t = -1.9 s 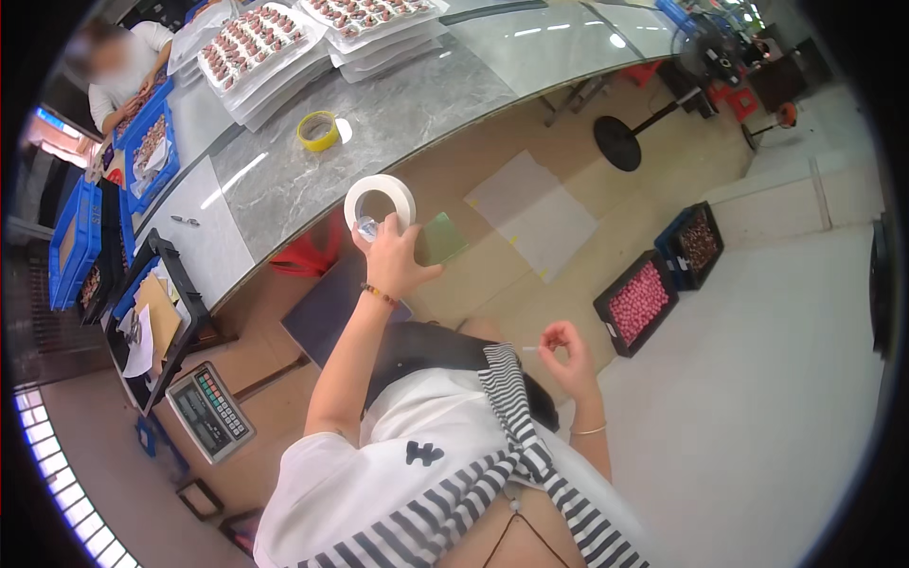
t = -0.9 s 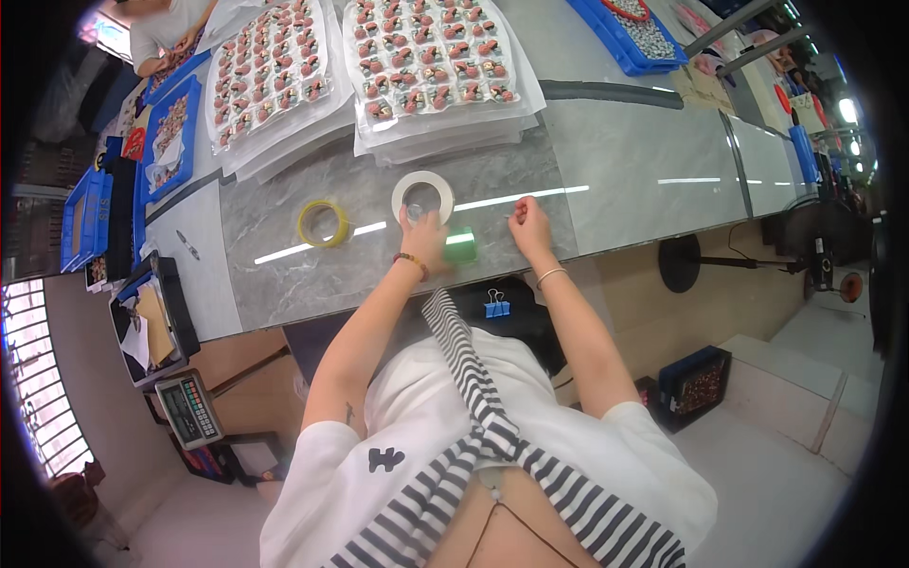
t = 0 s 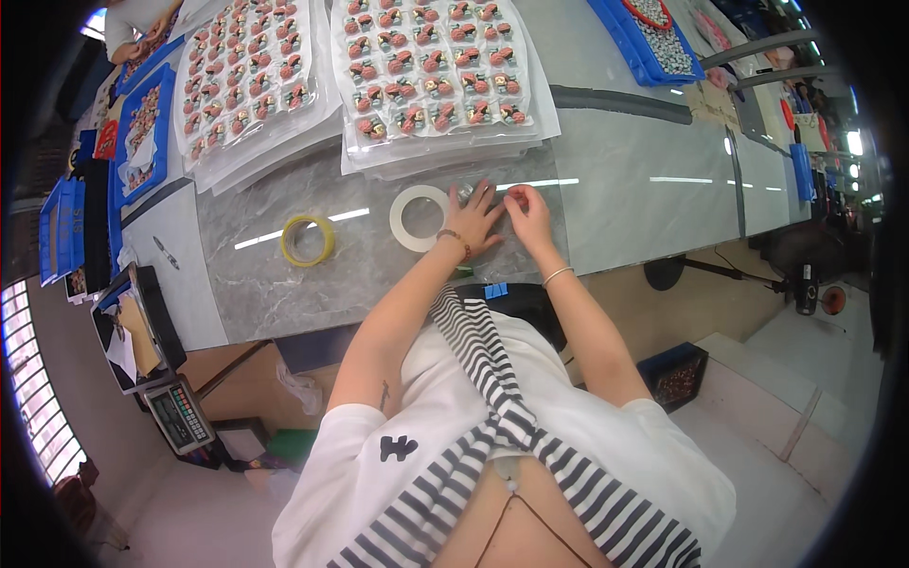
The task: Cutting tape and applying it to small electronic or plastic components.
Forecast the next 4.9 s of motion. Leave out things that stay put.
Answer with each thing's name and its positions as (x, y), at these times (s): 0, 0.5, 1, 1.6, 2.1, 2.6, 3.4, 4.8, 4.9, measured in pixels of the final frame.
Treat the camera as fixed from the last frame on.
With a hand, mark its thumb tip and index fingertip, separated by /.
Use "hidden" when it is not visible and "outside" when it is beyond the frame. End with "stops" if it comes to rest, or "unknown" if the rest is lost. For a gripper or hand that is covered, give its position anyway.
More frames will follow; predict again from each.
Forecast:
yellow packing tape roll: (307, 240) (307, 240) (309, 239) (348, 253) (466, 284) (467, 305) (470, 310) (393, 275) (392, 277)
left hand: (500, 238)/(505, 206) (478, 254)/(492, 230) (343, 268)/(334, 254) (335, 299)/(337, 281) (435, 332)/(435, 317) (462, 375)/(464, 347) (463, 370)/(465, 351) (407, 311)/(417, 306) (408, 314)/(418, 309)
right hand: (509, 200)/(515, 191) (464, 208)/(469, 185) (477, 210)/(481, 187) (439, 248)/(432, 224) (462, 355)/(498, 246) (519, 367)/(562, 284) (538, 305)/(539, 310) (510, 297)/(516, 314) (505, 304)/(509, 319)

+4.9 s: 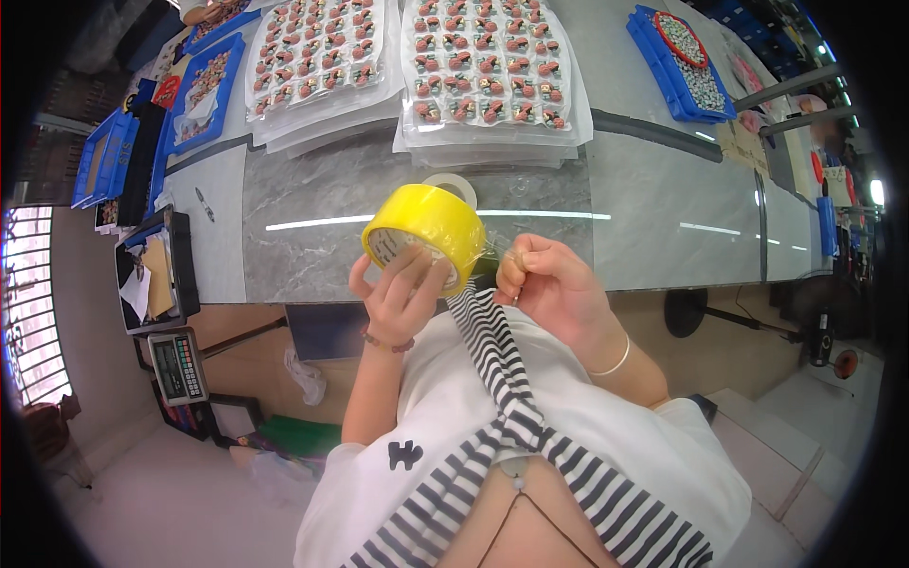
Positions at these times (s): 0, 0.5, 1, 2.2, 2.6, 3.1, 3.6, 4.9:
yellow packing tape roll: (425, 239) (434, 246) (428, 245) (458, 220) (455, 262) (427, 276) (415, 283) (423, 264)
left hand: (434, 273)/(445, 266) (446, 278)/(458, 270) (440, 279)/(452, 270) (364, 218)/(394, 178) (413, 238)/(425, 266) (423, 265)/(408, 276) (420, 270)/(395, 284) (432, 258)/(412, 257)
right hand: (529, 256)/(531, 272) (519, 246)/(528, 252) (508, 254)/(525, 252) (534, 254)/(536, 204) (515, 248)/(521, 208) (488, 266)/(506, 238) (506, 261)/(526, 238) (527, 249)/(545, 234)

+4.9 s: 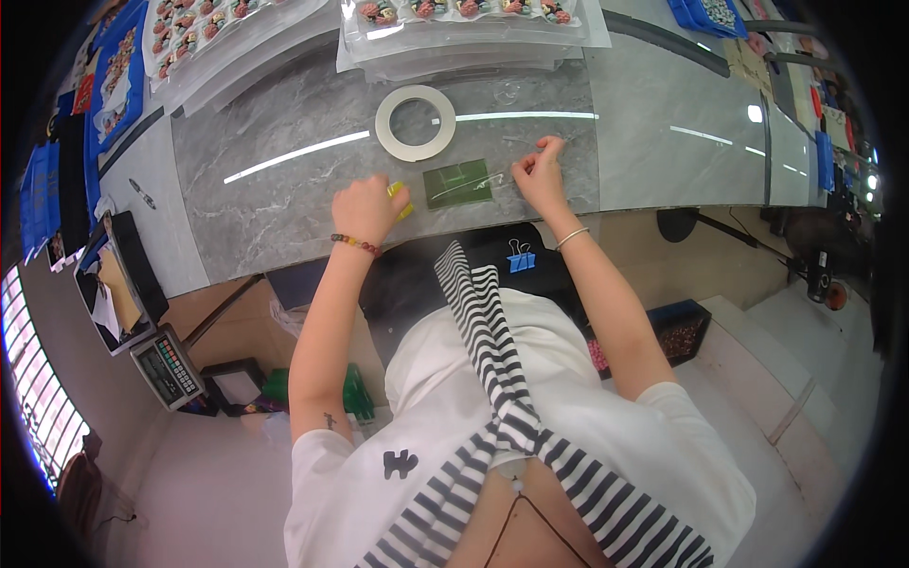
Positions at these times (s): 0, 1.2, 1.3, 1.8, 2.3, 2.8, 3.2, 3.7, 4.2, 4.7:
yellow packing tape roll: (398, 200) hidden hidden (361, 207) (373, 206) (371, 203) (370, 202) (371, 198) (404, 199) (396, 199)
left hand: (408, 192)/(384, 194) (411, 183)/(397, 185) (410, 183)/(398, 184) (411, 182)/(401, 183) (417, 174)/(412, 178) (416, 172)/(413, 177) (417, 173)/(411, 174) (423, 174)/(408, 170) (416, 178)/(391, 185) (396, 176)/(382, 182)
right hand: (522, 165)/(542, 147) (520, 165)/(541, 146) (521, 164)/(542, 146) (520, 164)/(540, 146) (518, 164)/(539, 146) (518, 163)/(538, 147) (493, 189)/(478, 169) (455, 175)/(438, 176) (444, 180)/(440, 187) (434, 179)/(438, 189)

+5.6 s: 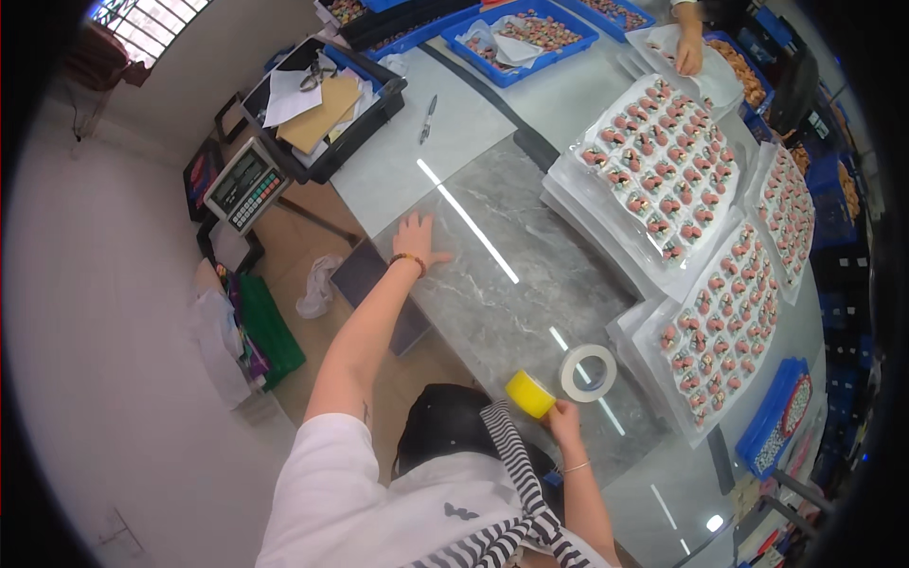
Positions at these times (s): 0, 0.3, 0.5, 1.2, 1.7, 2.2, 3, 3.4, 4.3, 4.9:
yellow packing tape roll: (530, 393) (530, 393) (530, 393) (530, 393) (530, 393) (530, 393) (530, 393) (530, 393) (532, 373) (533, 366)
metal scissors with olive handles: (315, 71) (315, 71) (315, 71) (315, 71) (321, 75) (281, 51) (546, 308) (593, 543) (538, 486) (530, 462)
left hand: (448, 262)/(430, 220) (449, 263)/(431, 219) (452, 261)/(433, 223) (322, 84)/(311, 83) (337, 69)/(322, 85) (237, 92)/(259, 92) (418, 288)/(431, 353) (526, 545)/(542, 512) (511, 374)/(521, 357) (511, 366)/(525, 350)
right hand: (549, 408)/(544, 415) (551, 408)/(547, 411) (552, 407)/(551, 410) (569, 380)/(571, 381) (590, 356)/(592, 356) (577, 362)/(578, 361) (582, 418)/(582, 410) (577, 522)/(570, 502) (555, 473)/(506, 473) (541, 444)/(495, 454)

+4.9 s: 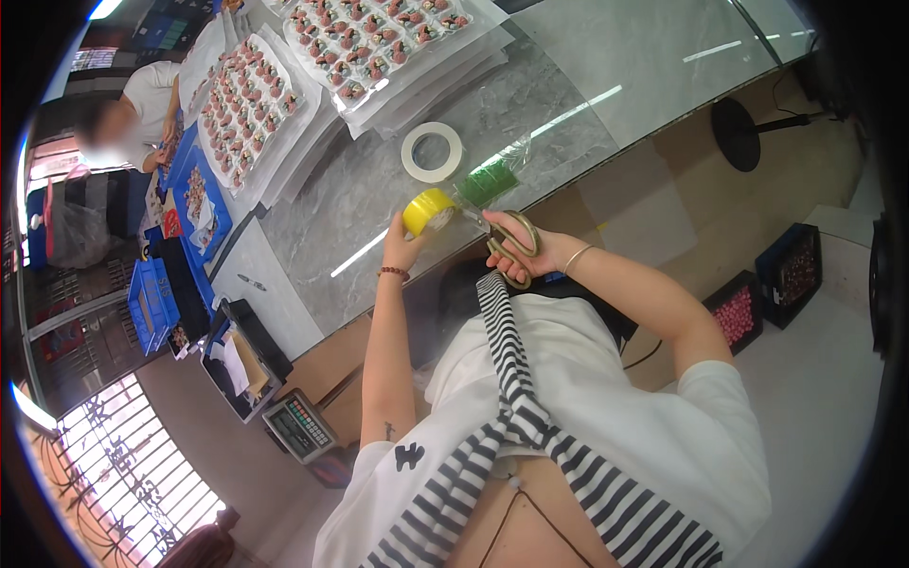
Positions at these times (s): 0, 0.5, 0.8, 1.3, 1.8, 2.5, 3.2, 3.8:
yellow packing tape roll: (428, 212) (427, 211) (425, 212) (430, 212) (427, 214) (414, 216) (340, 250) (313, 249)
metal scissors with olive handles: (494, 231) (495, 231) (505, 231) (582, 120) (588, 105) stops
left hand: (429, 233)/(416, 218) (428, 233)/(415, 215) (427, 232)/(415, 213) (433, 232)/(418, 211) (432, 235)/(419, 221) (412, 229)/(401, 215) (362, 263)/(340, 259) (370, 244)/(337, 237)
right hand: (488, 213)/(496, 265) (492, 213)/(504, 258) (502, 205)/(505, 263) (578, 138)/(604, 131) (550, 133)/(556, 111) (502, 211)/(485, 189) (500, 209)/(489, 188) (535, 168)/(532, 174)

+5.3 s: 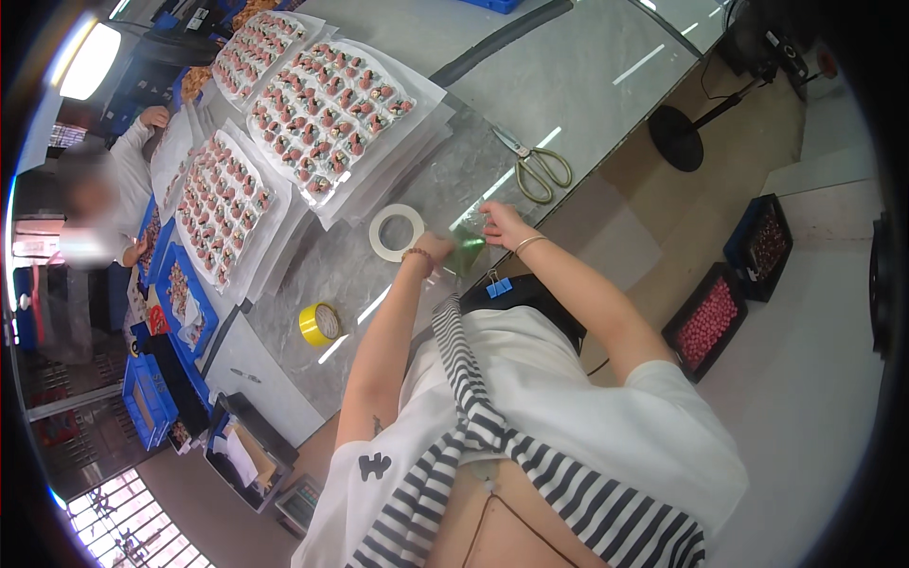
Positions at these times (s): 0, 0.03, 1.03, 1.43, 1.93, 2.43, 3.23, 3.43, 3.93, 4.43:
green translucent plastic sheet: (463, 251) (464, 252) (444, 257) (449, 282) (453, 302) (460, 346) (432, 370) (423, 369) (420, 372) (405, 335)
left hand: (459, 246)/(449, 255) (458, 246)/(449, 257) (426, 261)/(427, 262) (426, 290)/(427, 288) (424, 313)/(419, 305) (434, 344)/(433, 331) (421, 352)/(416, 345) (417, 354)/(412, 351) (423, 372)/(415, 363) (395, 366)/(397, 358)
right hand: (481, 208)/(487, 211) (481, 208)/(487, 210) (488, 187)/(474, 189) (492, 188)/(502, 163) (469, 231)/(478, 184) (452, 315)/(447, 242) (457, 358)/(454, 298) (455, 367)/(455, 306) (458, 377)/(455, 321) (480, 300)/(459, 217)

